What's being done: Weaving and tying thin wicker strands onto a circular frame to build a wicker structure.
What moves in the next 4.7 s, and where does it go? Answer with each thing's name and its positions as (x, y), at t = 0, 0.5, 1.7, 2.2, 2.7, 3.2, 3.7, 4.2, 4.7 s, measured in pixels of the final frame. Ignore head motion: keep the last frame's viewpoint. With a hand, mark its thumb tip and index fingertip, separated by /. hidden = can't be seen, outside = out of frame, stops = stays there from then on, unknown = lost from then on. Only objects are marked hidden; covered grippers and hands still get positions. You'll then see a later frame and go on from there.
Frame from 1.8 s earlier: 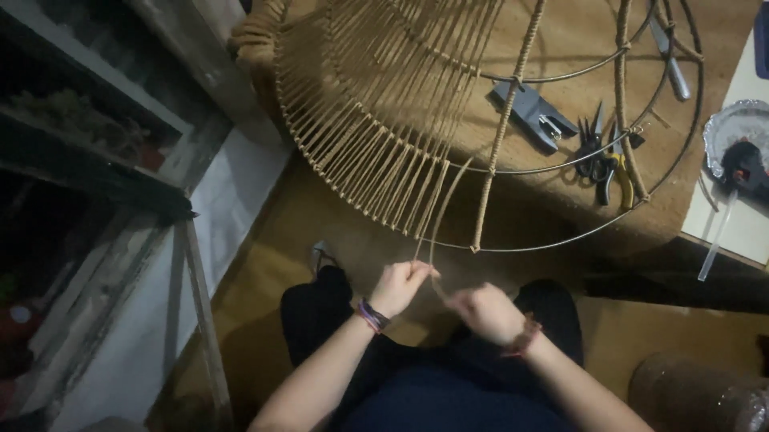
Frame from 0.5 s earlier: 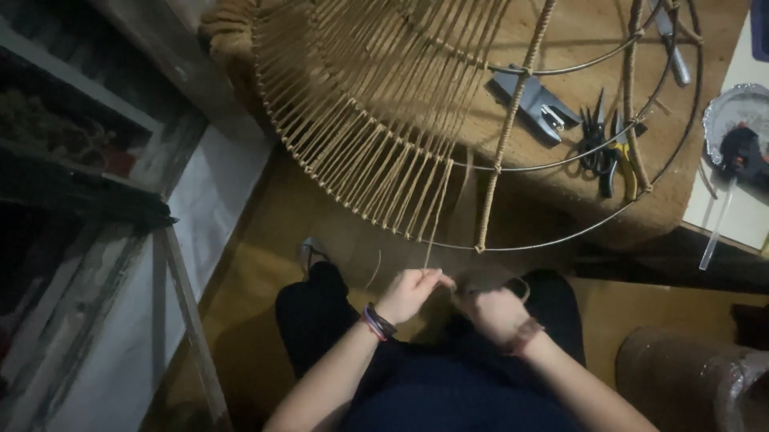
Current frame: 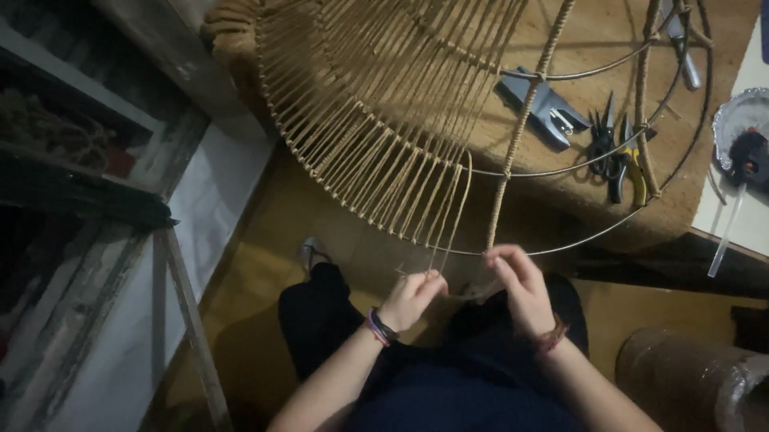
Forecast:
long tan wicker strand: (445, 266) (446, 311) (453, 317) (430, 274) (435, 296) (437, 302) (464, 237) (386, 271) (471, 167)
left hand: (444, 280)/(440, 292) (437, 275)/(432, 300) (428, 271)/(425, 272) (434, 279)/(424, 267) (422, 277)/(427, 287) (419, 280)/(433, 251) (420, 287)/(440, 248) (449, 247)/(438, 215) (480, 209)/(475, 201)
right hand: (494, 262)/(480, 253) (478, 323)/(480, 327) (509, 267)/(484, 254) (522, 267)/(496, 265) (479, 253)/(469, 228) (467, 326)/(474, 331) (479, 215)/(463, 216) (519, 269)/(508, 253) (476, 160)/(451, 104)

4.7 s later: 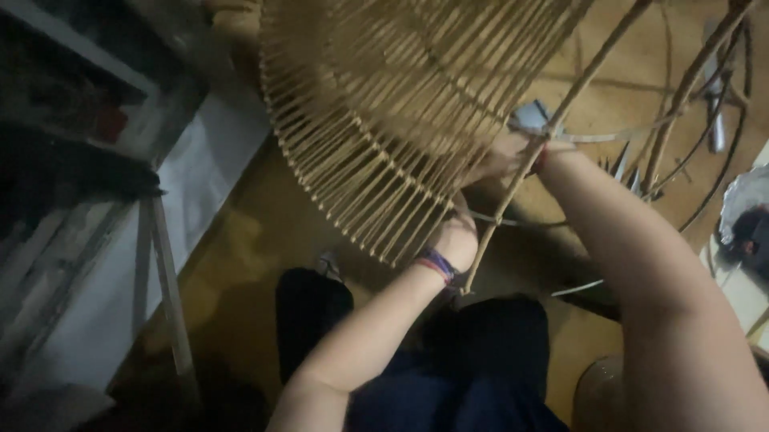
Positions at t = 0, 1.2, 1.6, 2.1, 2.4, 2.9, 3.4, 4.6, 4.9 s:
long tan wicker strand: (463, 186) (476, 188) (485, 210) (462, 303) (459, 275) (461, 302) (480, 273) (453, 336) (459, 288)
left hand: (466, 229)/(463, 219) (537, 95)/(535, 85) (474, 276)/(468, 279) (453, 249)/(456, 250) (458, 276)/(442, 271) (463, 285)/(445, 272) (468, 265)/(460, 288) (455, 261)/(463, 287) (463, 273)/(466, 304)
right hand: (467, 184)/(451, 118) (596, 120)/(585, 99) (595, 126)/(567, 157) (482, 328)/(482, 335) (505, 291)/(488, 270) (526, 289)/(501, 262) (503, 292)/(487, 266) (550, 275)/(555, 249) (469, 237)/(466, 196)

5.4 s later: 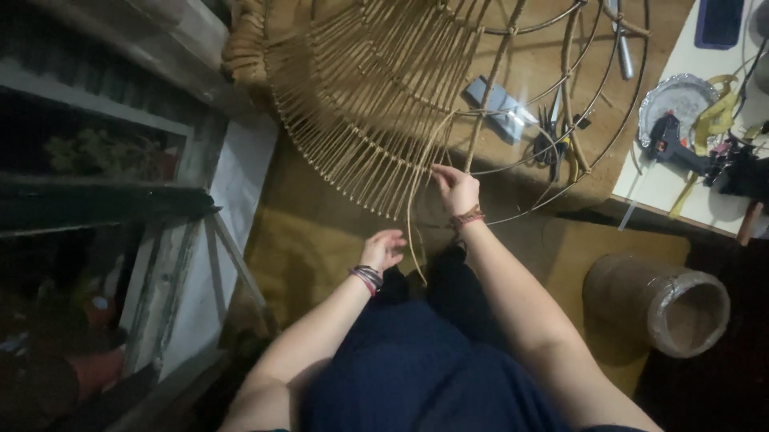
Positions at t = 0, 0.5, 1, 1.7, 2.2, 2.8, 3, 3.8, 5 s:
long tan wicker strand: (410, 214) (426, 203) (432, 191) (425, 237) (415, 287) (438, 264) (430, 299) (446, 254) (441, 247)
left hand: (392, 231)/(399, 229) (414, 250)/(417, 250) (409, 184)/(413, 178) (405, 238)/(411, 253) (384, 249)/(396, 258) (398, 241)/(404, 241) (397, 240)/(405, 233) (398, 243)/(403, 232) (393, 253)/(382, 233)
right hand: (436, 175)/(433, 168) (433, 184)/(430, 180) (423, 168)/(414, 163) (456, 248)/(451, 236) (433, 274)/(435, 285) (412, 247)/(405, 241) (422, 240)/(427, 225) (421, 261)/(410, 254) (395, 238)/(403, 242)

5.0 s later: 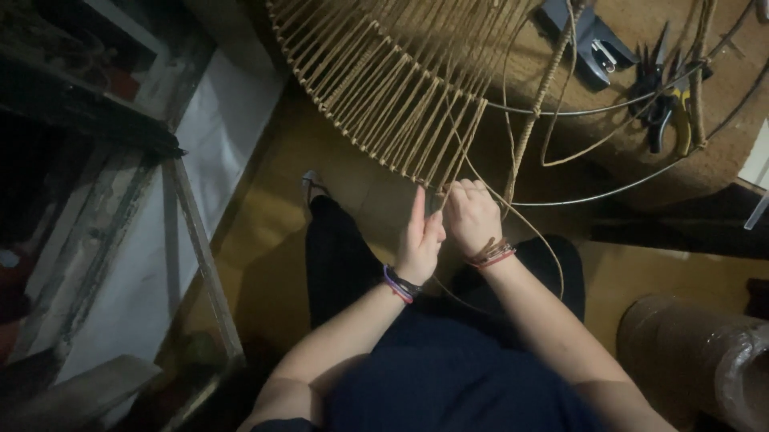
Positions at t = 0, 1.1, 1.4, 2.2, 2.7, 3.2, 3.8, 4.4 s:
long tan wicker strand: (511, 210) (522, 201) (476, 193) (495, 182) (492, 198) (472, 243) (478, 216) (470, 253)
left hand: (435, 214)/(420, 186) (440, 202)/(445, 200) (433, 186)/(434, 187) (449, 148)/(452, 143) (448, 189)/(457, 193) (445, 206)/(454, 221) (440, 205)/(449, 221) (456, 198)/(472, 203)
right hand: (443, 190)/(453, 199) (471, 202)/(473, 160) (469, 199)/(464, 185) (464, 201)/(469, 198) (520, 250)/(507, 257) (472, 275)/(479, 275) (510, 170)/(549, 146) (470, 261)/(477, 265)

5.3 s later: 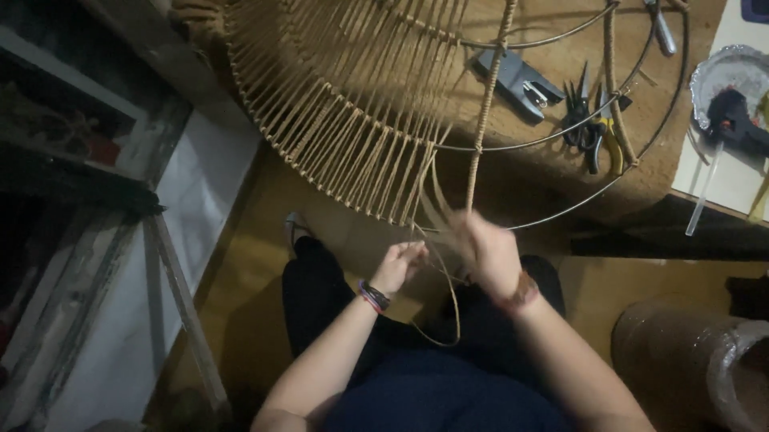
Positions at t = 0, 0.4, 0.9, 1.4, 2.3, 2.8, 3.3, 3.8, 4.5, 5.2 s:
long tan wicker strand: (442, 264) (444, 294) (416, 272) (428, 263) (447, 232) (456, 221) (442, 236) (427, 249) (426, 237) (431, 324)
left hand: (421, 245)/(429, 254) (423, 231)/(450, 242) (424, 240)/(429, 259) (419, 237)/(433, 252) (412, 244)/(428, 251) (428, 261)/(401, 261) (422, 265)/(405, 261) (424, 262)/(418, 258) (432, 272)/(405, 270) (423, 262)/(433, 256)
right hand: (453, 231)/(456, 224) (462, 277)/(466, 282) (441, 195)/(447, 176) (454, 266)/(460, 270) (452, 253)/(459, 246) (477, 237)/(442, 235) (463, 255)/(442, 259) (448, 278)/(441, 271) (463, 267)/(442, 259) (456, 285)/(448, 294)

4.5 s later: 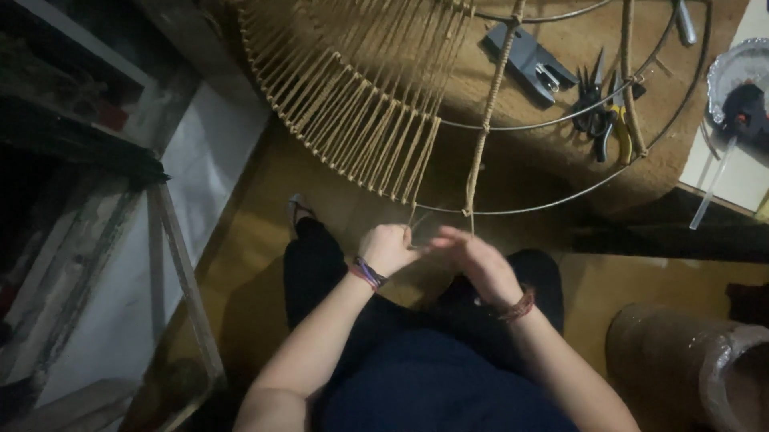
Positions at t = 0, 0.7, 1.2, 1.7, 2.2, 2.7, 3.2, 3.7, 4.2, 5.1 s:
long tan wicker strand: (425, 221) (426, 306) (425, 273) (410, 278) (424, 253) (426, 268) (394, 238) (428, 173) (447, 106) (441, 242)
left hand: (429, 256)/(403, 253) (420, 245)/(431, 239) (417, 249)/(409, 264) (408, 233)/(412, 254) (412, 238)/(416, 260) (400, 233)/(416, 231) (407, 175)/(413, 177) (443, 134)/(440, 121) (453, 142)/(422, 103) (416, 209)/(435, 225)
right hand: (460, 250)/(440, 243) (452, 269)/(445, 278) (451, 278)/(454, 276) (447, 235)/(435, 225) (449, 272)/(455, 274) (455, 279)/(457, 281) (424, 272)/(420, 258) (479, 128)/(469, 115) (443, 93)/(443, 100) (473, 281)/(471, 278)

